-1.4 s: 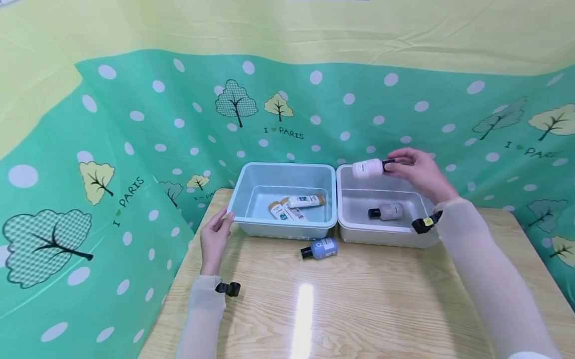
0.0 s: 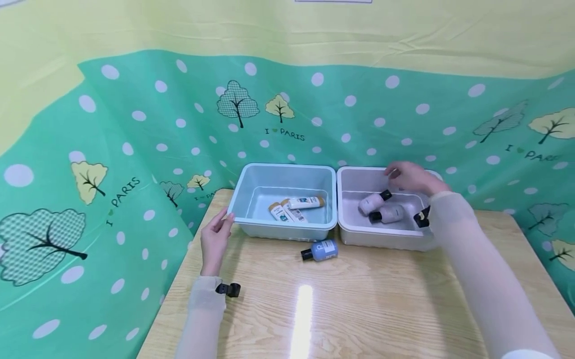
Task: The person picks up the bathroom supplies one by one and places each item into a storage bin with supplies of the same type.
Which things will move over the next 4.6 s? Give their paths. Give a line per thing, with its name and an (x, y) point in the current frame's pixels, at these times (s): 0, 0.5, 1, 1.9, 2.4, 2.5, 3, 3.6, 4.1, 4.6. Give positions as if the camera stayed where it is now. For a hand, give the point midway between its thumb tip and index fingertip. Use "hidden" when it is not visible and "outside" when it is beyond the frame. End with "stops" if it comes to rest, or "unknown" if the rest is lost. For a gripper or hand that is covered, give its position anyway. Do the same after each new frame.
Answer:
blue bottle with black cap: (322, 250) (322, 250) (322, 250) (321, 251) (321, 253) (321, 253) (321, 255) (322, 267) (324, 261) (341, 239)
right hand: (385, 179) (381, 186) (365, 229) (331, 252) (325, 252) (325, 253) (326, 255) (329, 263) (334, 260) (354, 235)

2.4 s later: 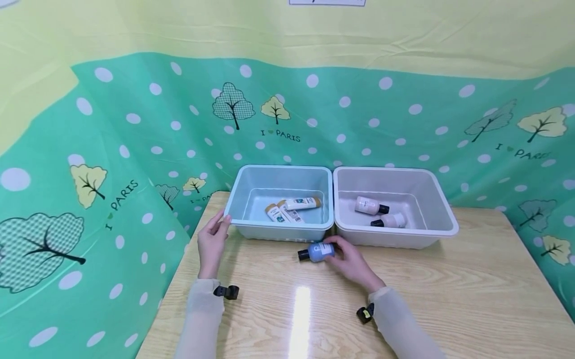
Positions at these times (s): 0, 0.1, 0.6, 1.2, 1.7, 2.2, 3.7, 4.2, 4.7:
blue bottle with black cap: (318, 253) (318, 253) (318, 255) (319, 267) (321, 261) (338, 238) (366, 203) (370, 218) (370, 218)
right hand: (322, 252) (322, 253) (324, 255) (327, 263) (332, 259) (350, 234) (370, 194) (374, 197) (375, 181)

